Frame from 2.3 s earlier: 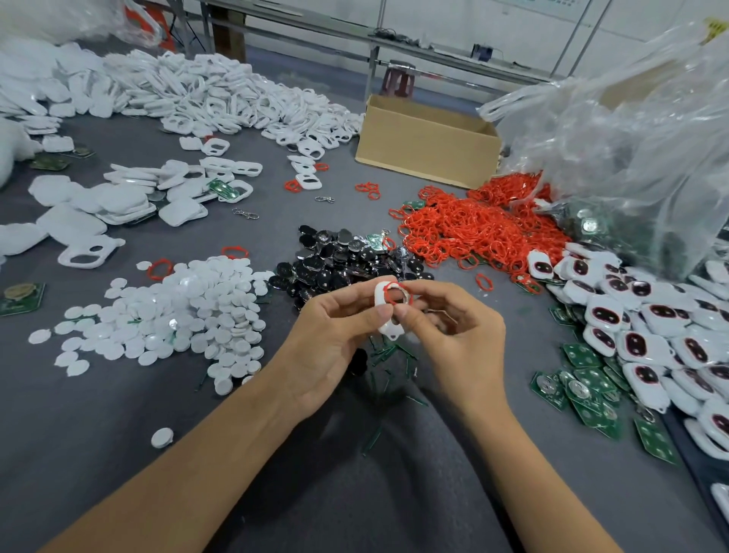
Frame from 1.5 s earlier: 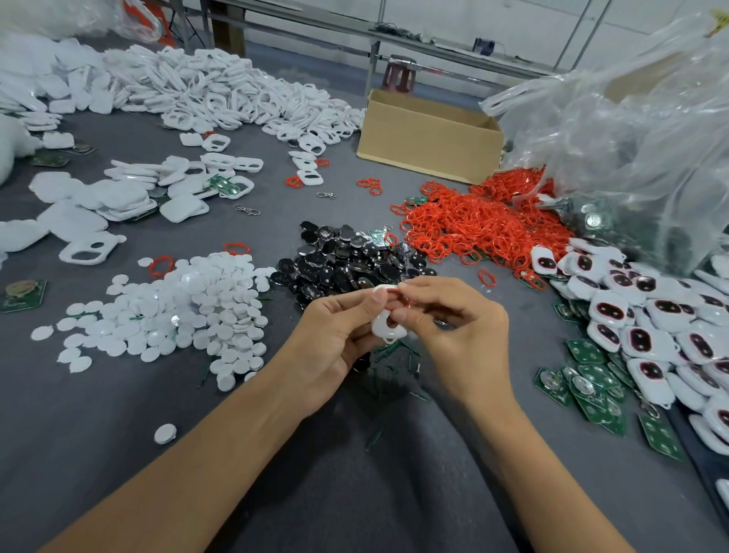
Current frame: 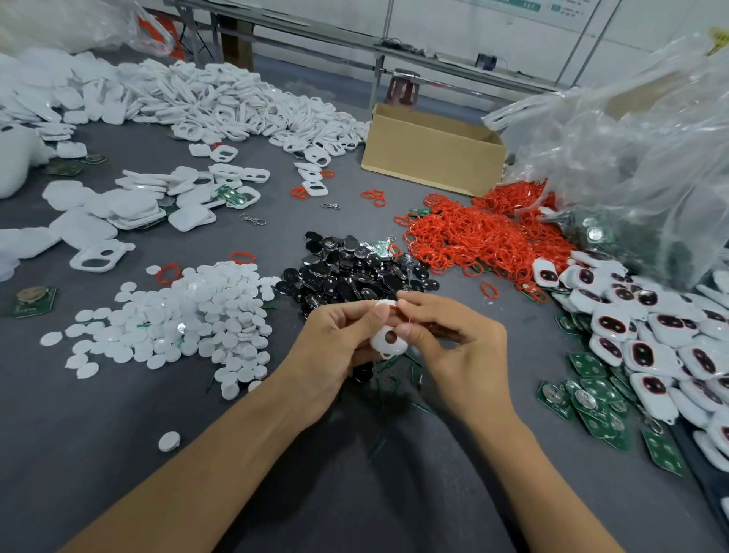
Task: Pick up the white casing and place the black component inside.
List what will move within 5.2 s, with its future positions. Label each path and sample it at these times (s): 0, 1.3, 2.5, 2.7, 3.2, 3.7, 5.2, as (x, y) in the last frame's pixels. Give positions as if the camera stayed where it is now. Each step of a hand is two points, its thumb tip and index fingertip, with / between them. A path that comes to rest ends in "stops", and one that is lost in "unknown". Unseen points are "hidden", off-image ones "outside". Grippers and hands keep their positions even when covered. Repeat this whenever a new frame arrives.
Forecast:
white front casing with cutouts: (388, 332) (396, 323) (390, 329) (390, 329) (393, 334) (389, 331) (370, 307)
red oval ring: hidden (400, 312) (395, 311) (395, 313) (398, 321) (395, 329) (374, 297)
left hand: (387, 306)/(409, 310) (394, 304)/(413, 308) (388, 308)/(407, 307) (386, 312)/(403, 308) (396, 321)/(412, 314) (388, 321)/(405, 319) (363, 291)/(367, 284)
right hand: (398, 324)/(400, 300) (424, 305)/(419, 307) (413, 308)/(406, 306) (412, 308)/(407, 306) (426, 316)/(412, 323) (403, 316)/(394, 306) (433, 279)/(416, 275)

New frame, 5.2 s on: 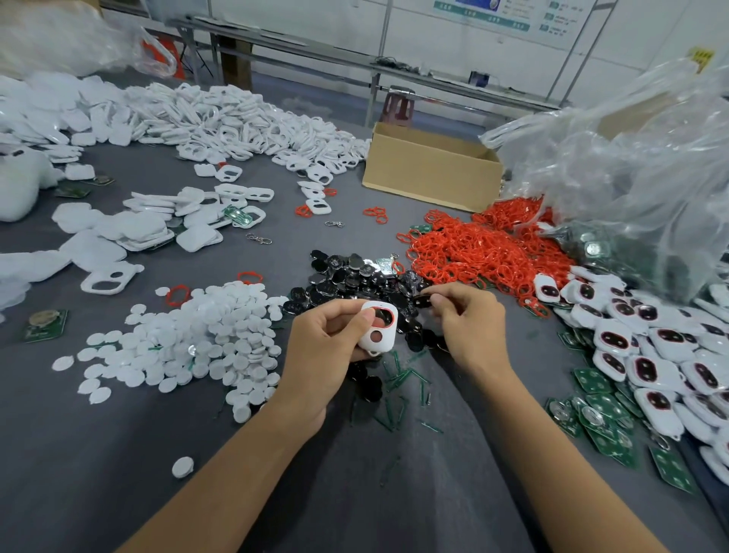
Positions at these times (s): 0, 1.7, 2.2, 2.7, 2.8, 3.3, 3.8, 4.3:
black oval button component: (423, 301) (377, 319) hidden hidden hidden (369, 328) stops
small white round button: hidden hidden hidden hidden (269, 318) (405, 326) (389, 339) (384, 339)
left hand: (371, 312)/(375, 304) (373, 302)/(399, 325) (372, 338)/(387, 326) (354, 358)/(370, 353) (366, 340)/(378, 336) (379, 329)/(387, 323) (383, 338)/(392, 323) (380, 341)/(389, 324)
right hand: (438, 297)/(421, 293) (381, 333)/(379, 329) (309, 304)/(301, 308) (273, 331)/(272, 322) (277, 321)/(273, 313) (406, 332)/(406, 318) (388, 339)/(391, 331) (392, 337)/(385, 331)

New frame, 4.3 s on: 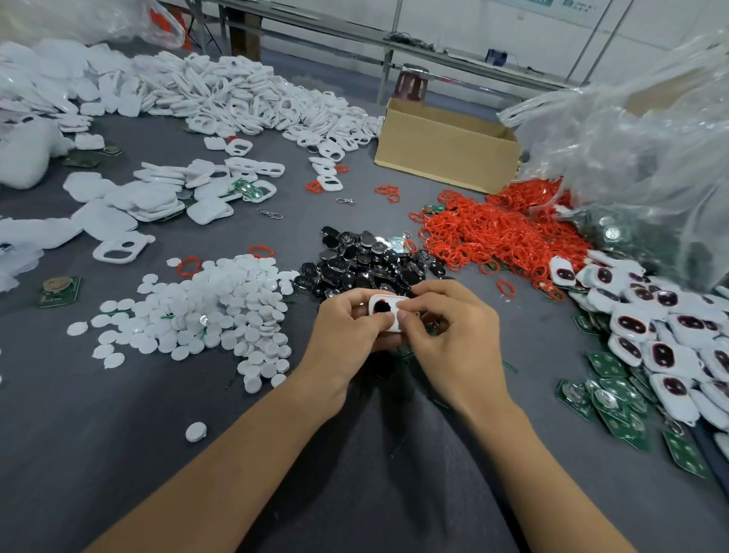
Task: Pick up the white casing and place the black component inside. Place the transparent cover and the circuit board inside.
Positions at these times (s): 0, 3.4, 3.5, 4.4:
small white round button: (396, 315) hidden (406, 309) (399, 298)
transparent cover: hidden (341, 249) (358, 257) (421, 264)
right hand: (405, 313)/(398, 307) (360, 246)/(347, 241) (374, 256)/(369, 256) (421, 256)/(413, 250)

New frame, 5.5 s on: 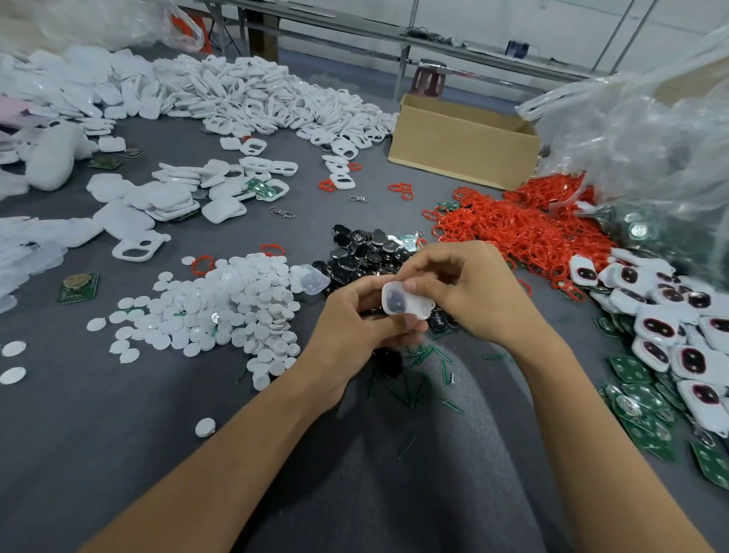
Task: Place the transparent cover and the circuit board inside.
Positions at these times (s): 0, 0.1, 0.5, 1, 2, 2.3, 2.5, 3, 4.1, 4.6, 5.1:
left hand: (420, 321)/(412, 287) (420, 322)/(411, 287) (415, 316)/(407, 284) (408, 312)/(401, 282) (411, 319)/(404, 288) stops
right hand: (406, 285)/(398, 282) (408, 282)/(399, 280) (404, 285)/(388, 278) (403, 295)/(398, 290) (400, 295)/(406, 295) (395, 296)/(397, 294) (395, 298)/(395, 292) (561, 292)/(544, 270) (569, 318)/(590, 313) (455, 287)/(453, 283) (467, 282)/(458, 273)

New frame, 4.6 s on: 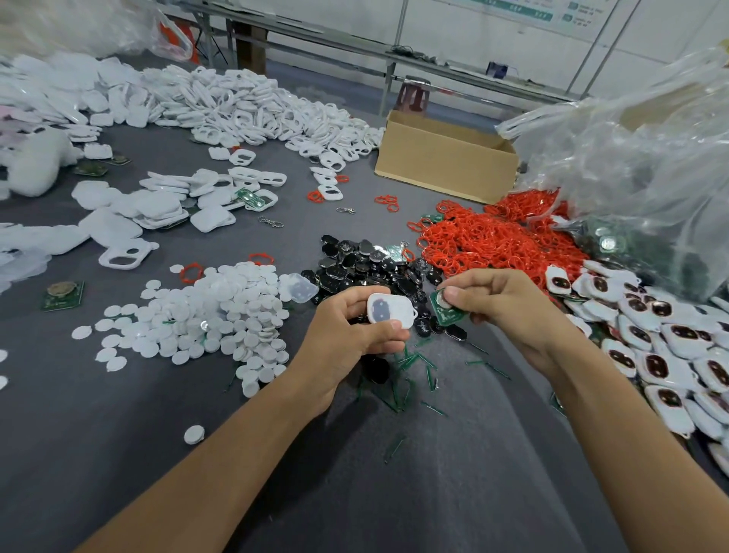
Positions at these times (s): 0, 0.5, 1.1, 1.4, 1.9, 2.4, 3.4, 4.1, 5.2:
green circuit board: (448, 307) (445, 301) (422, 302) (410, 300) (387, 309) (388, 310) (388, 309) (386, 306) hidden
left hand: (401, 327)/(394, 294) (402, 326)/(392, 293) (404, 330)/(393, 294) (411, 335)/(395, 294) (400, 331)/(394, 297) (398, 331)/(393, 298) (396, 329)/(393, 296) (391, 310)/(394, 296) unknown
right hand: (439, 295)/(436, 292) (449, 291)/(442, 282) (423, 318)/(431, 304) (409, 291)/(418, 288) (394, 301)/(396, 294) (392, 313)/(397, 305) (394, 312)/(398, 305) (398, 307)/(401, 297) (120, 221)/(134, 217)

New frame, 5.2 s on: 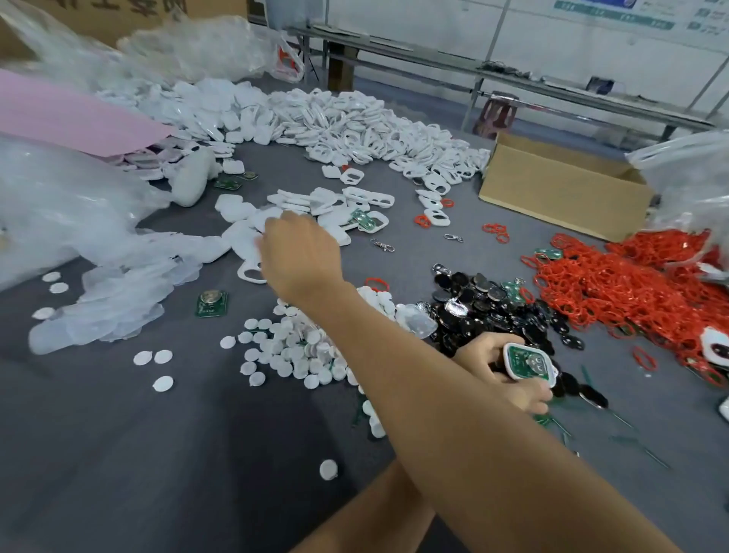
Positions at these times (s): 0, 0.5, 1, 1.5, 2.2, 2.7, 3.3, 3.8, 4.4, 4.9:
white front casing with cutouts: hidden hidden (522, 356) (521, 356) (520, 356) (517, 354) (521, 351) (523, 358) (521, 367) (519, 379)
white back cover: hidden (338, 223) (505, 294) (564, 353) (574, 340) (631, 378) (628, 381) (561, 338) (528, 362) (522, 374)
right hand: (262, 238)/(271, 234) (344, 232)/(351, 240) (505, 271)/(472, 281) (543, 342)/(514, 345) (548, 333)/(555, 335) (652, 385)/(649, 371) (620, 388)/(626, 367) (558, 359)/(560, 309) (526, 379)/(524, 330) (521, 392)/(531, 344)

